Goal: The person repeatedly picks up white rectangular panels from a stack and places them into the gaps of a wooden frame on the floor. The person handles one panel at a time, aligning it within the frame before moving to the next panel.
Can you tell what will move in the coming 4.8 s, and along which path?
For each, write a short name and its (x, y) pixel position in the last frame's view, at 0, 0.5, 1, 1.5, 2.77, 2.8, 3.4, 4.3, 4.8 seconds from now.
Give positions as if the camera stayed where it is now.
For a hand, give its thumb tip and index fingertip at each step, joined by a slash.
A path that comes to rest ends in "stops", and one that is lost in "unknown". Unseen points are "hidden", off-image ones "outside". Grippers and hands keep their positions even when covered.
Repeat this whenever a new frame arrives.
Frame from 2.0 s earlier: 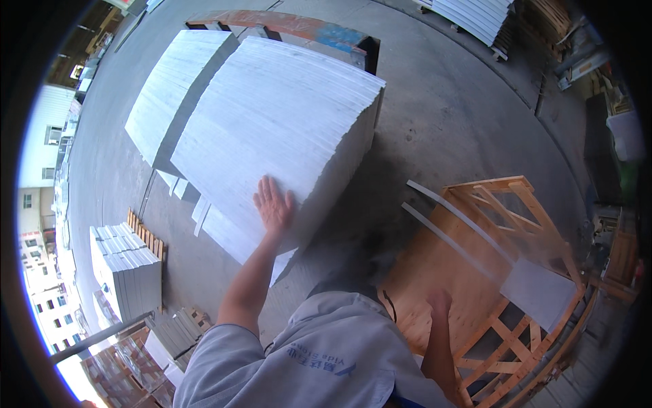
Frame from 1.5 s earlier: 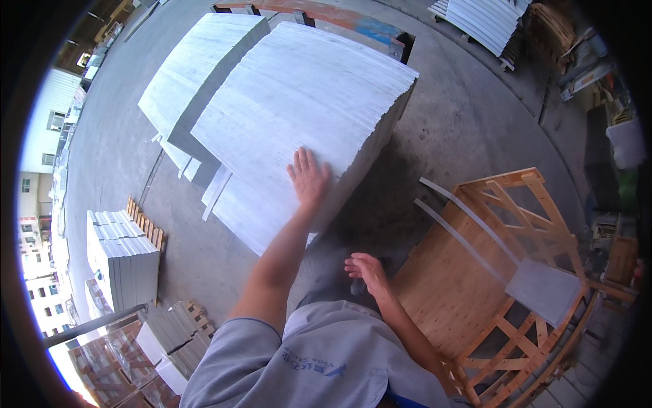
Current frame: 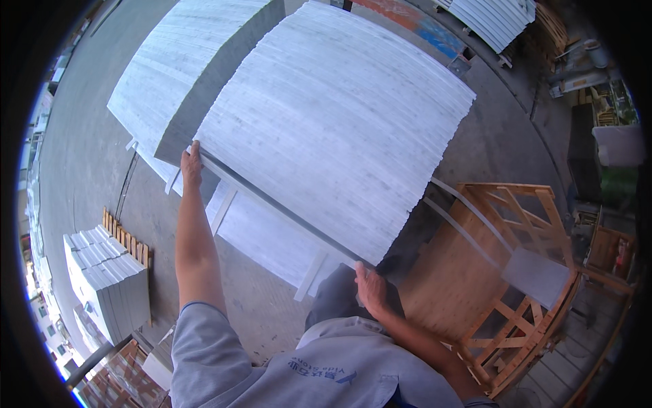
white rectangular stone panels: (277, 213) (270, 233) (271, 240) (291, 259) (498, 320) (499, 320) (507, 310) (518, 314) (519, 301)
left hand: (196, 142)/(197, 149) (229, 201)/(227, 207) (226, 222)/(229, 221) (233, 249)/(232, 245) (440, 309)/(444, 288) (443, 306)/(448, 285) (479, 263)/(473, 260) (512, 279)/(507, 275) (513, 271)/(509, 270)
right hand: (359, 266)/(362, 276) (349, 273)/(340, 277) (328, 275)/(324, 281) (343, 278)/(337, 276) (506, 344)/(499, 341) (506, 344)/(500, 340) (514, 339)/(512, 337) (517, 337)/(513, 336) (522, 312)/(518, 314)

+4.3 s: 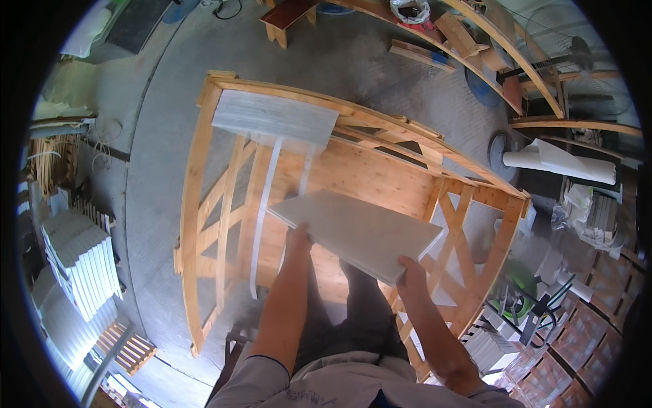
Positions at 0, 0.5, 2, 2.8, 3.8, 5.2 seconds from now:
white rectangular stone panels: (357, 233) (338, 219) (281, 198) (274, 175) (273, 147) (278, 141)
left hand: (305, 220)/(304, 219) (295, 202)/(297, 206) (249, 210)/(247, 207) (241, 173)/(241, 172) (232, 130)/(240, 138) (241, 141)/(234, 149)
right hand: (400, 258)/(400, 251) (348, 248)/(357, 239) (320, 219)/(320, 212) (309, 187)/(308, 183) (326, 229)/(320, 229) (389, 244)/(381, 241)

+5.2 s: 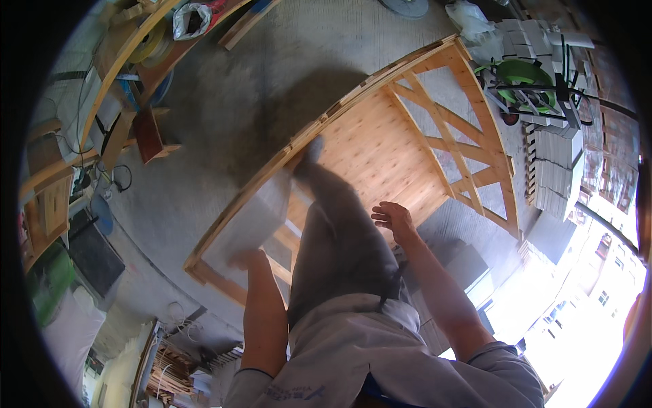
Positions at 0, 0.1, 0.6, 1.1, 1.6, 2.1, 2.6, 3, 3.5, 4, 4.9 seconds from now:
left hand: (242, 250)/(245, 256) (251, 254)/(246, 259) (250, 253)/(244, 257) (252, 254)/(245, 256) (253, 254)/(245, 256) (250, 254)/(245, 258) (238, 252)/(241, 255) (231, 260)/(239, 254) (331, 274)/(334, 274) (399, 300)/(404, 298) (427, 331)/(423, 331)
right hand: (386, 206)/(381, 205) (385, 206)/(379, 204) (391, 207)/(386, 206) (392, 206)/(386, 205) (396, 206)/(390, 204) (403, 211)/(397, 209) (409, 215)/(404, 212) (407, 189)/(404, 187) (431, 180)/(426, 179) (434, 183)/(431, 183) (465, 242)/(465, 241)

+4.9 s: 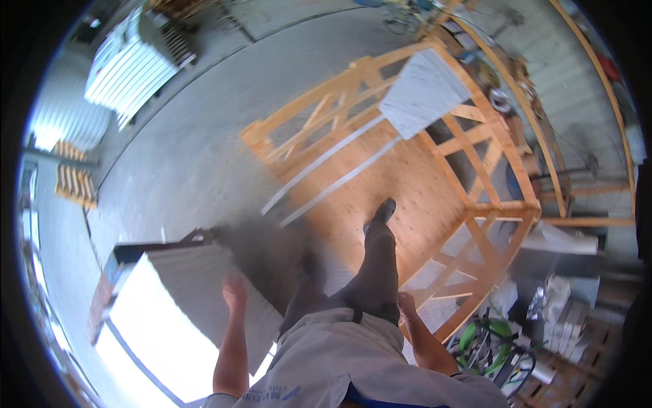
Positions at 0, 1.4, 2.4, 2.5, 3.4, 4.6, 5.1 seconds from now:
left hand: (239, 277)/(235, 273) (258, 387)/(262, 382) (185, 394)/(187, 389) (184, 394)/(187, 389) (188, 397)/(192, 392) (189, 399)/(192, 394) (193, 403)/(196, 398)
right hand: (395, 295)/(393, 296) (271, 364)/(276, 359) (263, 362)/(276, 356) (263, 362)/(277, 357) (266, 367)/(281, 359) (258, 366)/(273, 361) (266, 367)/(272, 370)

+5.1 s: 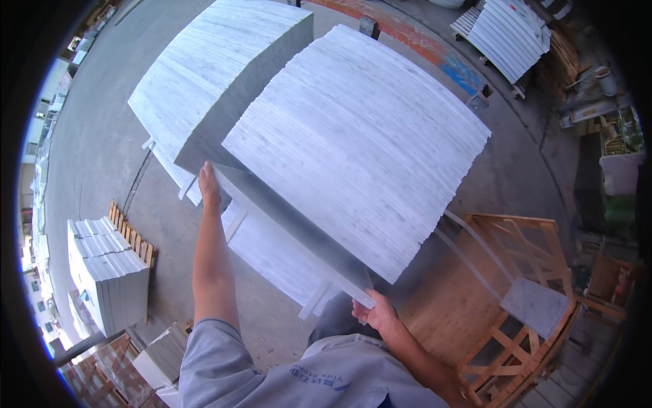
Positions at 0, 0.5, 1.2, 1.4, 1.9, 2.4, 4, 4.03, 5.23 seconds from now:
white rectangular stone panels: (293, 233) (292, 230) (293, 225) (291, 232) (288, 244) (305, 253) (489, 350) (491, 350) (517, 334)
left hand: (206, 163)/(214, 165) (205, 164)/(212, 164) (209, 159)/(216, 159) (209, 166)/(214, 170) (260, 219)/(256, 225) (268, 230)/(262, 231) (444, 325)/(442, 311) (451, 320)/(447, 308) (518, 299)/(513, 296)
right hand: (370, 289)/(359, 294) (363, 295)/(361, 297) (369, 288)/(364, 292) (374, 287)/(362, 292) (356, 281)/(345, 282) (376, 298)/(368, 294) (509, 379)/(506, 374) (509, 380)/(507, 374) (511, 368)/(508, 365)

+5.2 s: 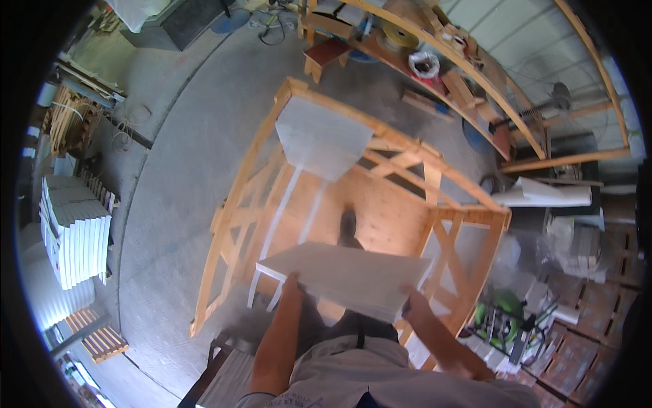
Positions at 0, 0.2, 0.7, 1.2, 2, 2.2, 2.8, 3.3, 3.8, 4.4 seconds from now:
white rectangular stone panels: (346, 276) (354, 257) (362, 225) (340, 216) (319, 217) (321, 218) (316, 204) (310, 182) (307, 182) (311, 159)
left hand: (297, 271)/(298, 270) (305, 255)/(305, 256) (324, 221)/(322, 225) (314, 224)/(315, 230) (284, 242)/(287, 245) (296, 240)/(296, 241) (289, 198)/(288, 201) (285, 167)/(282, 174) (279, 165)/(280, 176) (280, 145)/(288, 150)
right hand: (402, 287)/(399, 284) (406, 267)/(404, 264) (400, 234)/(400, 234) (346, 238)/(349, 233) (363, 227)/(360, 234) (361, 230)/(362, 241) (359, 227)/(358, 226) (348, 192)/(345, 203) (344, 189)/(341, 201) (365, 195)/(358, 209)

